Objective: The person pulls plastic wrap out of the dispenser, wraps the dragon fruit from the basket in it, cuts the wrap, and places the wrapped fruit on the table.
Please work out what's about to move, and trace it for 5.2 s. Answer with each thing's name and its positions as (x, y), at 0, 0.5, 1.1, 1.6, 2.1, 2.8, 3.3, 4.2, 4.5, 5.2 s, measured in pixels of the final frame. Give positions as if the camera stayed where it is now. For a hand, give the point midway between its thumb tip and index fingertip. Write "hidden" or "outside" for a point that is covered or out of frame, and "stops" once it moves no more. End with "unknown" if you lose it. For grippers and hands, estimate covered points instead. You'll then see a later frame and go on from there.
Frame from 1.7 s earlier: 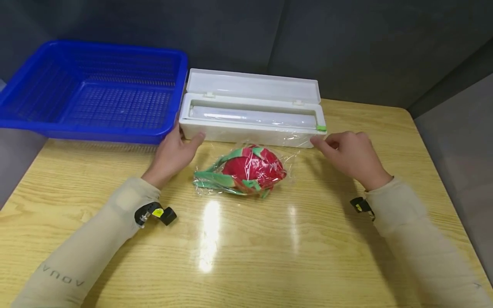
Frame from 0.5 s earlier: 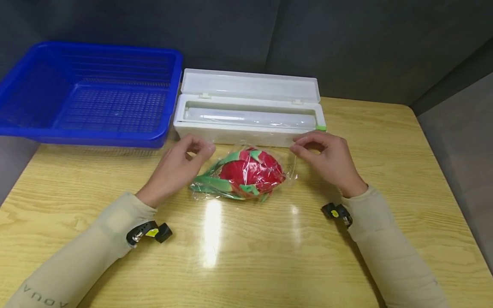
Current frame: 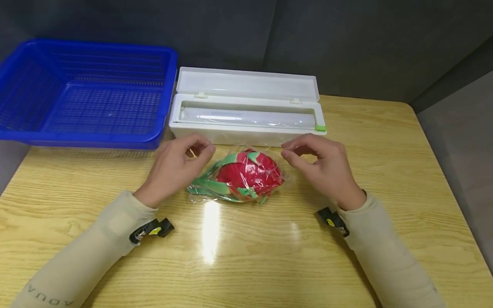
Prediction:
left hand: (222, 151) (238, 161) (248, 178) (247, 177) (250, 181) (246, 150) (261, 172) (244, 166) (224, 169) (212, 178)
right hand: (292, 154) (271, 172) (258, 185) (259, 182) (259, 186) (272, 152) (256, 174) (267, 169) (282, 173) (282, 178)

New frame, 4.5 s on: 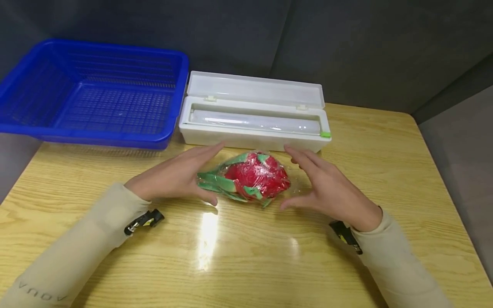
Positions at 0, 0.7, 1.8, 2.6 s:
left hand: (231, 172) (218, 179) stops

